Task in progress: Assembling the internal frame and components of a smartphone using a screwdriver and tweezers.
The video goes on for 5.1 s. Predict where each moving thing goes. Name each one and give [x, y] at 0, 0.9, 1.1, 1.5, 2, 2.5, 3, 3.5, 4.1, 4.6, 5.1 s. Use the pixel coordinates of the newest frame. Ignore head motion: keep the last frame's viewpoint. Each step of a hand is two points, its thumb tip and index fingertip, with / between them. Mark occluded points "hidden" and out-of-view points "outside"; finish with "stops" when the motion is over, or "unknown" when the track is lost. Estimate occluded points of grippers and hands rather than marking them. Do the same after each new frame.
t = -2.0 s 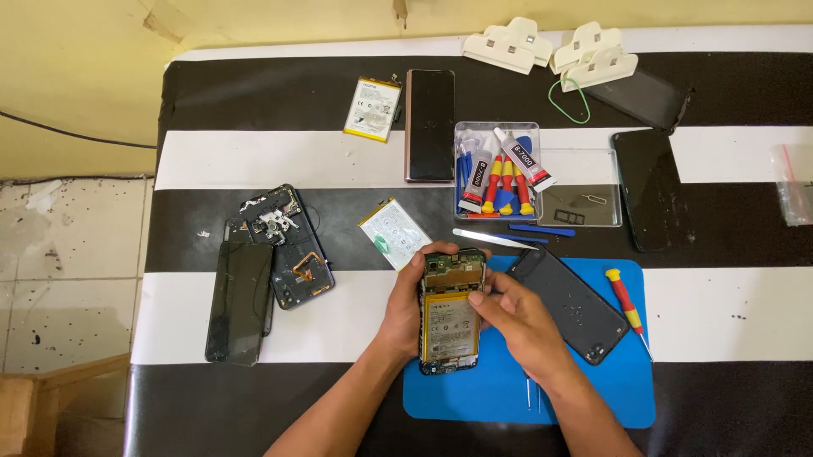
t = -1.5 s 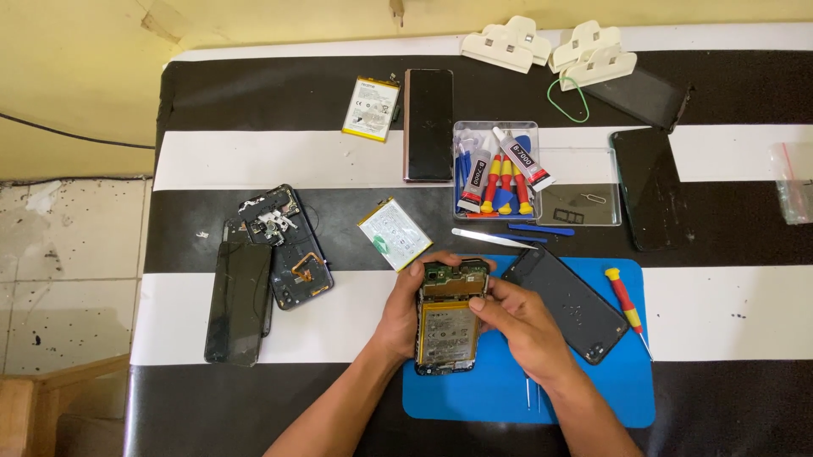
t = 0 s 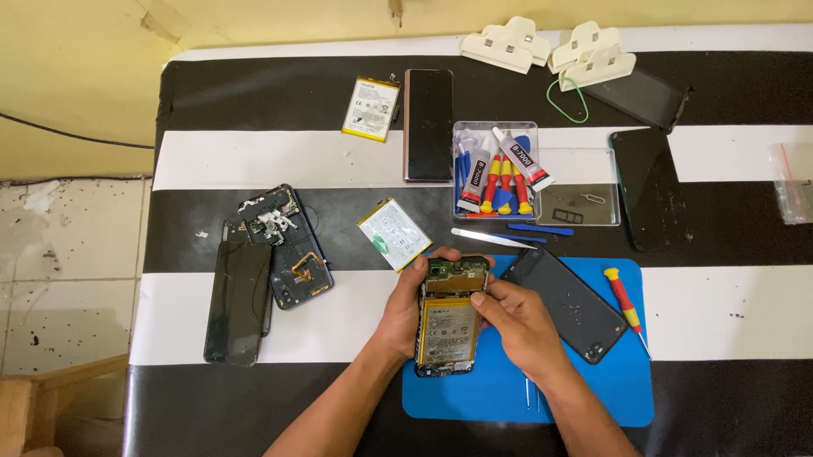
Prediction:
opened smartphone with exposed battery: [451, 317] [450, 314] [450, 315] [447, 314] [441, 311] [434, 306] [433, 304] [438, 303] [430, 299] [443, 307] [444, 307]
left hand: [424, 259]/[458, 259] [420, 249]/[454, 249] [417, 249]/[454, 245] [412, 248]/[450, 244] [400, 243]/[434, 240] [394, 240]/[426, 234] [393, 238]/[427, 232] [397, 236]/[428, 231] [388, 238]/[424, 231] [417, 239]/[452, 236] [420, 236]/[458, 225]
right hand: [476, 297]/[458, 293] [477, 292]/[455, 293] [472, 299]/[467, 309] [459, 304]/[456, 296] [451, 307]/[452, 296] [439, 336]/[450, 277] [433, 348]/[453, 266] [438, 334]/[453, 272] [486, 296]/[490, 260] [505, 276]/[494, 263] [505, 269]/[491, 264]

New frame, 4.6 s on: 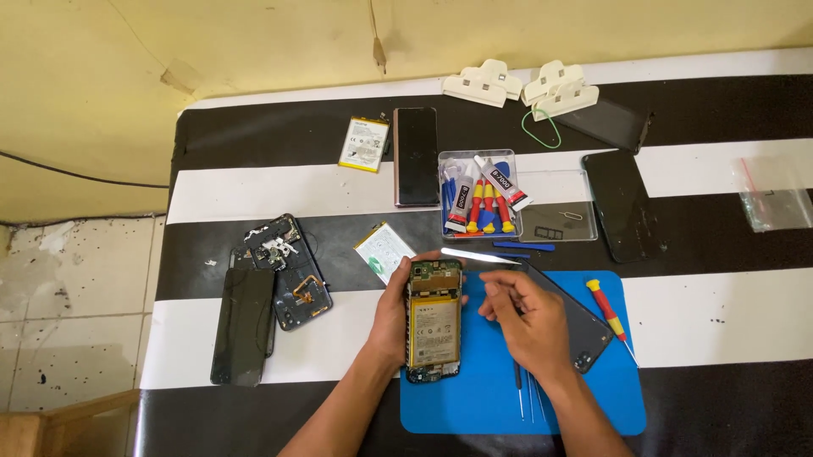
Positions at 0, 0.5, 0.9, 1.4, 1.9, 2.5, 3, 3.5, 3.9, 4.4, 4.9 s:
opened smartphone with exposed battery: [434, 321] [435, 321] [430, 316] [430, 318] [436, 325] [407, 298] [403, 296] [402, 296] [401, 297] [405, 297] [409, 299]
left hand: [408, 258]/[440, 255] [410, 255]/[446, 245] [401, 256]/[437, 247] [393, 265]/[430, 261] [405, 268]/[437, 265] [360, 247]/[396, 236] [354, 248]/[387, 236] [348, 246]/[379, 235] [345, 250]/[377, 237] [349, 249]/[381, 238] [353, 252]/[386, 240]
right hand: [490, 290]/[480, 278] [489, 284]/[477, 279] [464, 309]/[464, 282] [447, 318]/[444, 322] [449, 310]/[446, 321] [441, 325]/[455, 281] [438, 328]/[440, 290] [432, 356]/[429, 298] [431, 347]/[428, 298] [426, 346]/[427, 296] [425, 343]/[426, 304]

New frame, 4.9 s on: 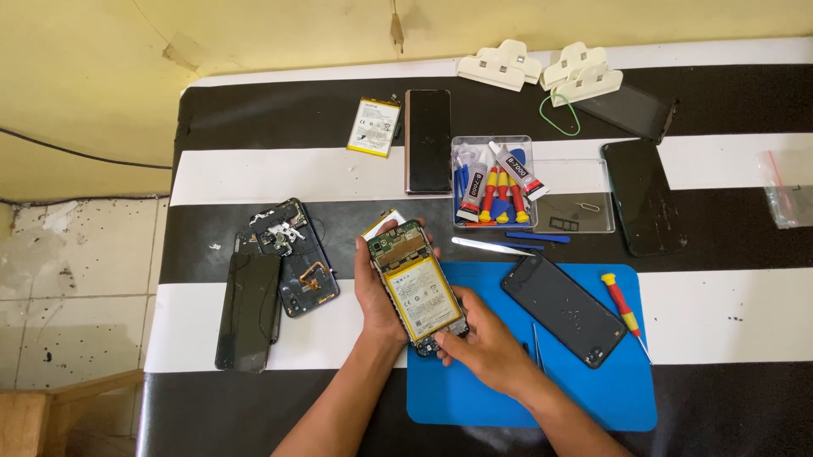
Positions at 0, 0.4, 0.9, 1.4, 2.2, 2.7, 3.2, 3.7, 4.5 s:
opened smartphone with exposed battery: [418, 288] [416, 288] [415, 287] [413, 285] [450, 255] [447, 256] [444, 257] [447, 256] [431, 281]
left hand: [361, 239]/[395, 226] [360, 238]/[394, 227] [358, 238]/[391, 225] [354, 237]/[385, 224] [456, 315]/[427, 229] [457, 318]/[421, 230] [461, 313]/[419, 232] [462, 315]/[420, 233] [404, 260]/[436, 235]
right hand: [433, 333]/[434, 294] [434, 332]/[432, 299] [434, 329]/[429, 301] [435, 339]/[433, 296] [463, 316]/[470, 268] [471, 309]/[470, 269] [469, 317]/[472, 266] [470, 315]/[472, 267] [533, 306]/[522, 273]

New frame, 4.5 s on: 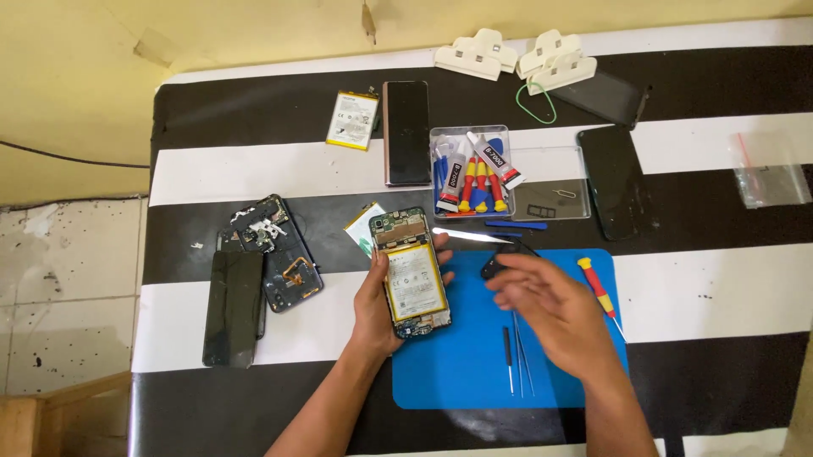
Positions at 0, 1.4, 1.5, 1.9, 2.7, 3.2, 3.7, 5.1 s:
opened smartphone with exposed battery: [410, 273] [439, 291] [444, 298] [447, 303] [449, 300] [450, 299] [452, 298] [457, 285]
red and yellow screwdriver: [600, 293] [600, 293] [600, 293] [600, 293] [602, 293] [618, 287] [652, 291] [629, 296]
left hand: [382, 253]/[413, 227] [421, 268]/[434, 250] [427, 276]/[438, 253] [422, 277]/[448, 259] [431, 275]/[448, 256] [442, 282]/[445, 262] [452, 295]/[444, 259] [454, 290]/[442, 244]
right hand: [508, 293]/[498, 261] [534, 357]/[533, 343] [522, 363]/[523, 347] [493, 355]/[496, 332] [610, 317]/[623, 306] [617, 302]/[639, 265] [641, 297]/[698, 260] [611, 303]/[685, 277]

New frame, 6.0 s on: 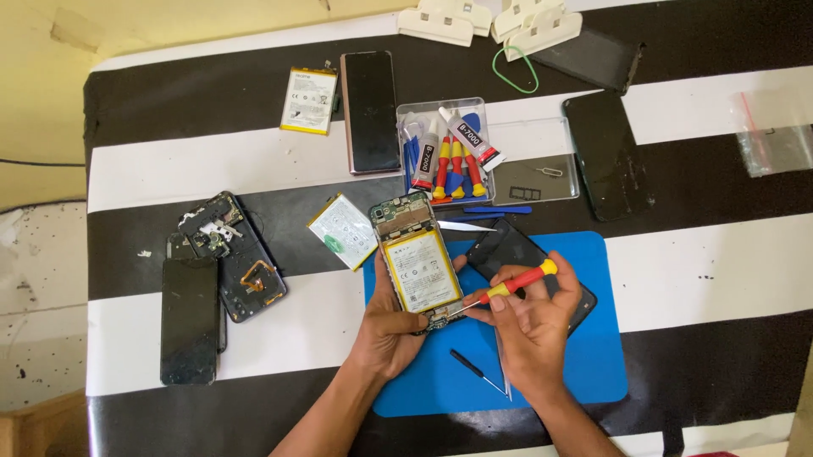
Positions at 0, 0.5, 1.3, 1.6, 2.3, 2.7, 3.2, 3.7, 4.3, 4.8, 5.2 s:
red and yellow screwdriver: [504, 288] [536, 282] [606, 277] [625, 275] [634, 289] [603, 267] [599, 274] [594, 284] stops
metal tweezers: [503, 361] [503, 361] [503, 361] [503, 361] [503, 361] [503, 361] [503, 361] [503, 361] [503, 361] [503, 361] [518, 300]
left hand: [432, 327]/[394, 228] [429, 330]/[391, 235] [423, 324]/[385, 232] [422, 322]/[387, 231] [411, 305]/[391, 233] [403, 302]/[393, 233] [394, 286]/[389, 230] stops
right hand: [494, 301]/[545, 254] [526, 295]/[578, 252] [568, 283]/[658, 247] [574, 285]/[631, 249] [597, 289]/[621, 281] [601, 285]/[615, 276] [531, 272]/[538, 256] [508, 252]/[505, 241] [509, 263]/[498, 262] [494, 350]/[515, 331] [524, 328]/[507, 291]

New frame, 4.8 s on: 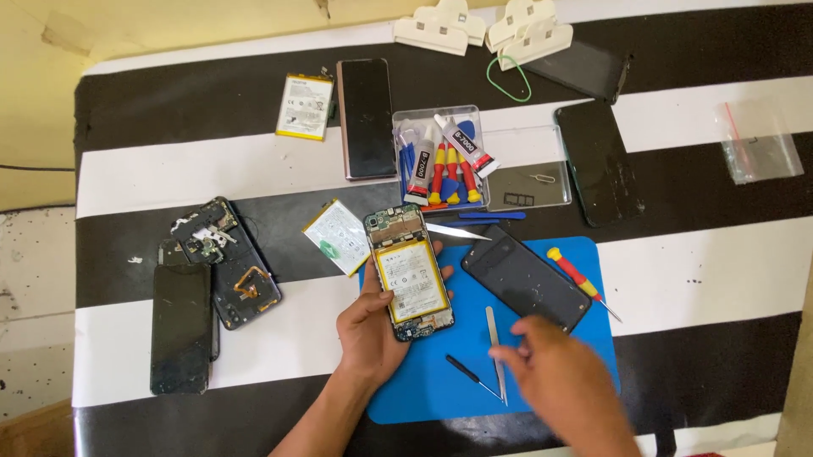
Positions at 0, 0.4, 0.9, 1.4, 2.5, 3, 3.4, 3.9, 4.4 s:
metal tweezers: [497, 353] [513, 304] [535, 252] [538, 250] [554, 226] [557, 229] [525, 280] [479, 360] [480, 377]
small black phone frame piece: [481, 250] [481, 250] [481, 250] [481, 250] [481, 250] [481, 250] [471, 272] [468, 311] [459, 332]
right hand: [490, 354]/[509, 335] [519, 332]/[502, 295] [532, 257]/[528, 243] [534, 252]/[529, 242] [550, 230]/[564, 218] [551, 230]/[562, 215] [543, 288]/[556, 267] [478, 402]/[478, 383] [492, 408]/[491, 385]

